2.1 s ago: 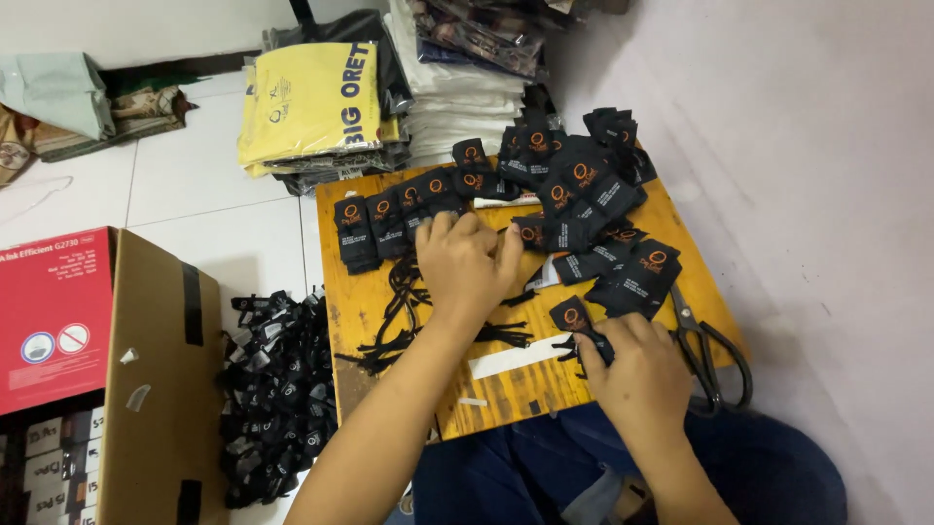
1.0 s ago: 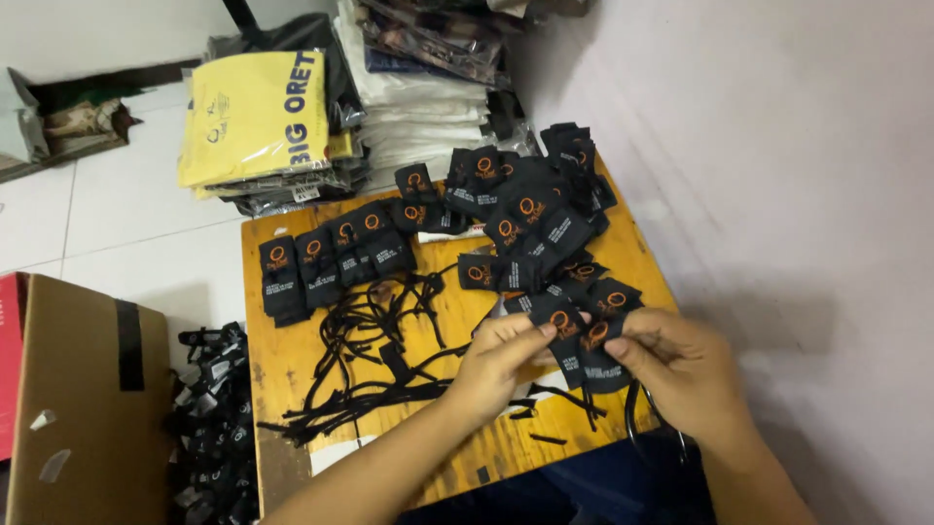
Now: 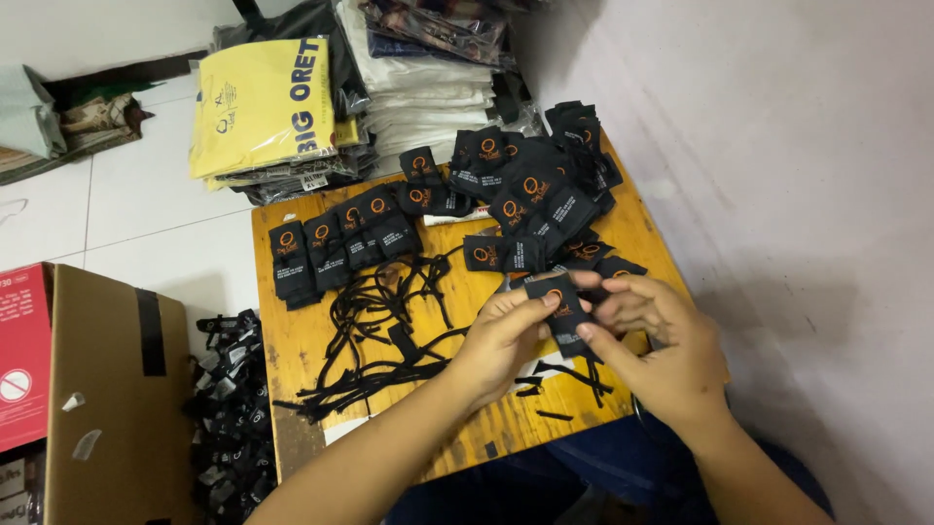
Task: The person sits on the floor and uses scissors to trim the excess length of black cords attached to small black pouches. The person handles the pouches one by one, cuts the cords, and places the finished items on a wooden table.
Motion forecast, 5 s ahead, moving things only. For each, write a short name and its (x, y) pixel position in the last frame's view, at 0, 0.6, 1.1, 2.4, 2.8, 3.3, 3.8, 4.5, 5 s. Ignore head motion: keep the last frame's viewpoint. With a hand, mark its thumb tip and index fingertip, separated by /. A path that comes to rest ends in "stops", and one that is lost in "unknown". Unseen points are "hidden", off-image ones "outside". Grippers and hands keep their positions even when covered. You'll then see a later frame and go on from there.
stack of black fabric labels: (559, 311) (552, 320) (526, 307) (568, 339) (562, 339) (555, 334) (541, 314) (529, 307) (532, 308)
black label with orange logo: (619, 273) (619, 273) (606, 303) (564, 346) (558, 345) (549, 338) (534, 313) hidden hidden
black label with orange logo: hidden hidden hidden (620, 278) (620, 278) (620, 278) (620, 278) (614, 298) (646, 266)
left hand: (564, 289)/(590, 280) (556, 294)/(582, 306) (534, 278)/(559, 287) (585, 315)/(611, 311) (575, 318)/(602, 310) (559, 307)/(608, 277) (520, 271)/(583, 283) (510, 260)/(565, 282) (493, 252)/(568, 290)
right hand: (583, 330)/(606, 283) (563, 348)/(587, 286) (618, 291)/(635, 264) (577, 331)/(597, 287) (584, 329)/(600, 284) (564, 337)/(594, 310) (564, 352)/(584, 354) (629, 275)/(632, 260) (669, 278)/(667, 270)

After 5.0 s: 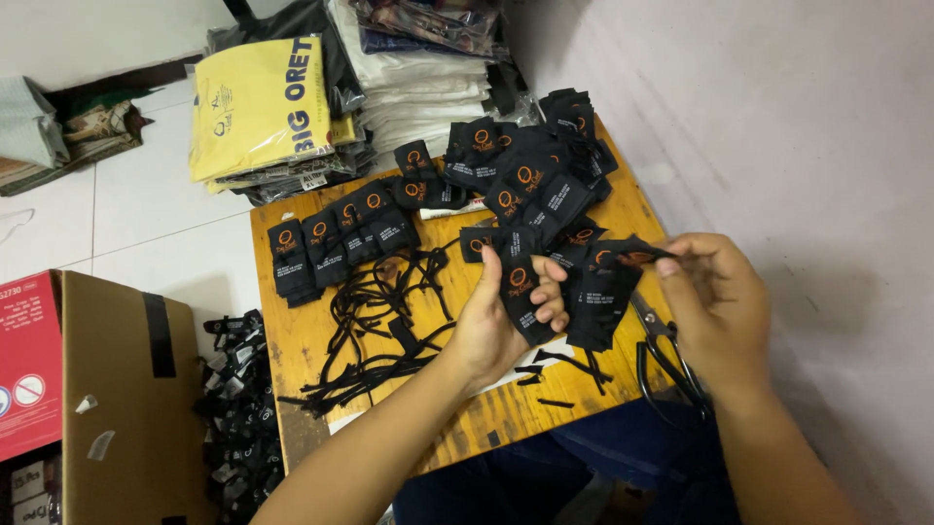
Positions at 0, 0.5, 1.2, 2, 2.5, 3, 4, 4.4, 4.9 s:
stack of black fabric labels: (525, 299) (550, 315) (539, 310) (505, 295) (510, 296) (521, 303) (555, 330) (524, 306) (501, 297)
black label with orange logo: (638, 252) (577, 342) (544, 314) hidden hidden hidden hidden hidden hidden
black label with orange logo: (600, 284) (600, 284) (600, 284) (602, 278) (609, 272) (600, 293) (567, 342) hidden hidden
left hand: (485, 244)/(561, 279) (552, 299)/(592, 284) (539, 268)/(582, 269) (509, 261)/(535, 263) (495, 257)/(547, 266) (503, 262)/(559, 269) (567, 296)/(600, 275) (520, 263)/(568, 266) (519, 259)/(536, 270)
right hand: (662, 264)/(660, 256) (589, 306)/(588, 294) (571, 337)/(585, 293) (614, 274)/(616, 259) (612, 282)/(629, 267) (622, 276)/(623, 267) (573, 313)/(589, 281) (559, 324)/(586, 288) (588, 287)/(611, 264)

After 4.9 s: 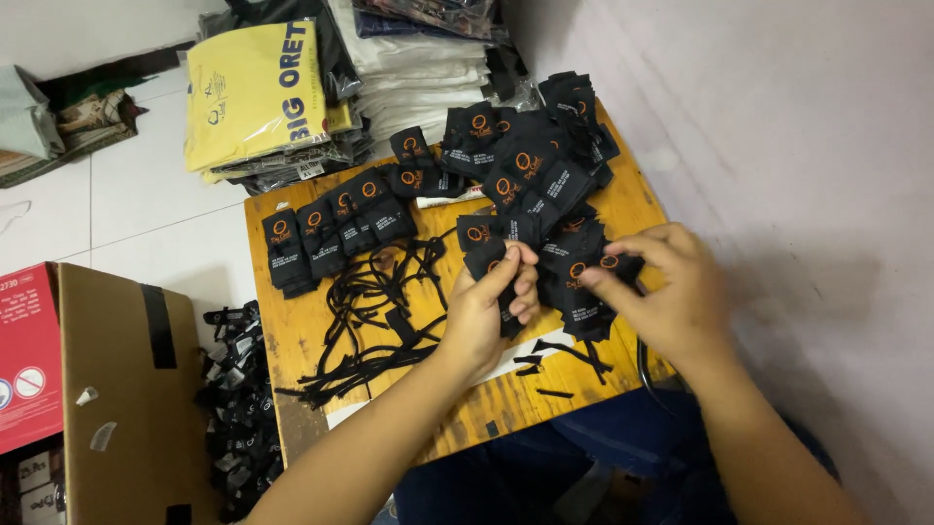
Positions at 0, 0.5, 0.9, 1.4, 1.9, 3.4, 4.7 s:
stack of black fabric labels: (498, 286) (515, 295) (539, 305) (546, 303) (492, 278) (540, 300) (507, 273)
black label with orange logo: (581, 292) (617, 293) (564, 330) (548, 311) hidden hidden hidden
black label with orange logo: hidden hidden hidden hidden (591, 291) (554, 325) hidden
left hand: (516, 247)/(533, 258) (470, 245)/(563, 260) (524, 280)/(584, 269) (549, 273)/(580, 277) (504, 239)/(532, 242) (567, 297)/(593, 262) (548, 279)/(551, 236)
right hand: (586, 275)/(610, 251) (586, 299)/(612, 290) (570, 305)/(570, 276) (559, 315)/(578, 273) (586, 284)/(612, 274) (559, 311)/(543, 319) (583, 291)/(595, 247)

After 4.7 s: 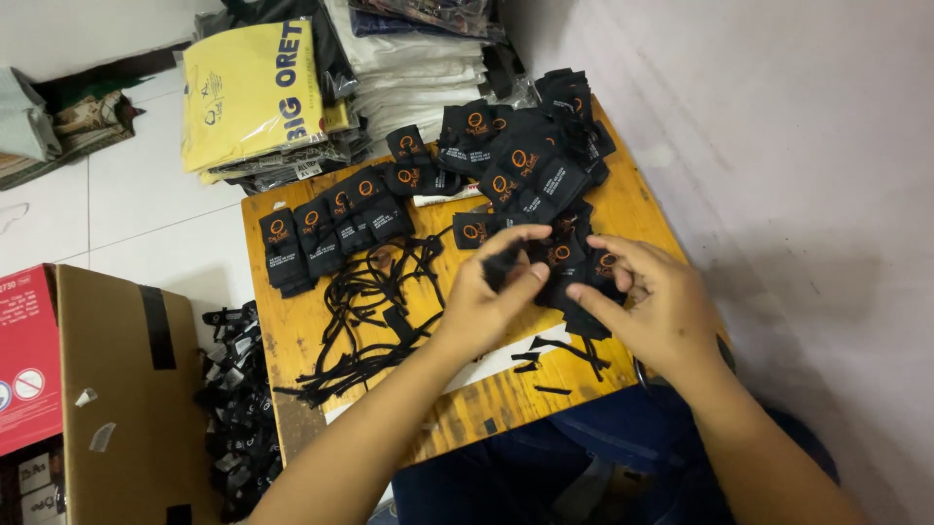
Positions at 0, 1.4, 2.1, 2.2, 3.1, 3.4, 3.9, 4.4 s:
stack of black fabric labels: (504, 270) (518, 292) (544, 300) (548, 304) (530, 283) (520, 284) (498, 277) (526, 299)
black label with orange logo: (600, 277) (613, 286) (574, 324) (575, 329) hidden hidden hidden hidden
black label with orange logo: hidden hidden hidden hidden (603, 283) (597, 281) (600, 281) (592, 262)
left hand: (545, 275)/(547, 232) (521, 252)/(565, 240) (577, 300)/(587, 264) (573, 297)/(589, 271) (564, 287)/(555, 260) (567, 293)/(555, 283) (546, 270)/(535, 271) (586, 307)/(570, 300)
right hand: (579, 288)/(592, 244) (633, 272)/(627, 273) (573, 292)/(574, 282) (572, 296)/(574, 285) (594, 276)/(599, 248) (592, 274)/(596, 254) (602, 263)/(603, 255) (608, 261)/(601, 258)

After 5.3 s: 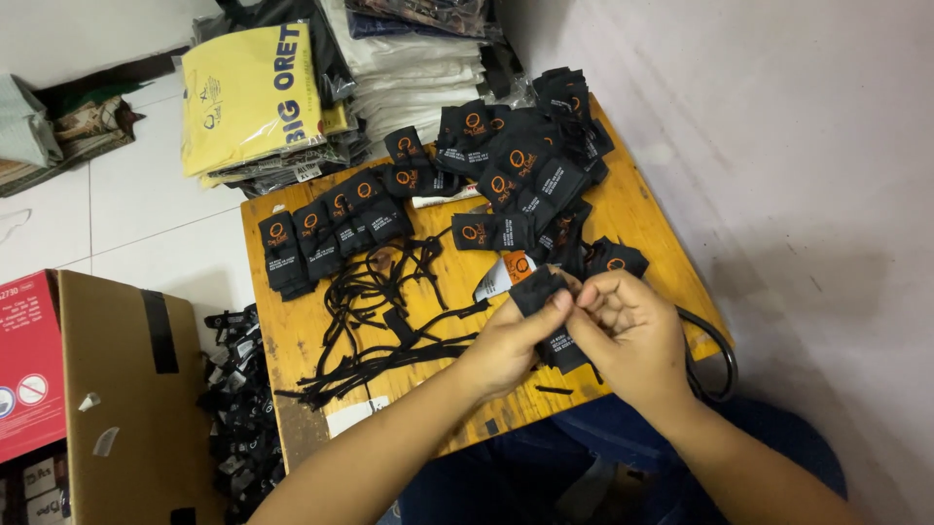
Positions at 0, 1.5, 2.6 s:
stack of black fabric labels: (549, 315) (493, 264) (529, 310)
black label with orange logo: (617, 264) (595, 286) (532, 313)
left hand: (569, 290)/(574, 282) (514, 248)/(521, 246) (553, 288)/(570, 280)
right hand: (571, 312)/(583, 309) (615, 263)/(620, 259) (540, 327)/(564, 273)

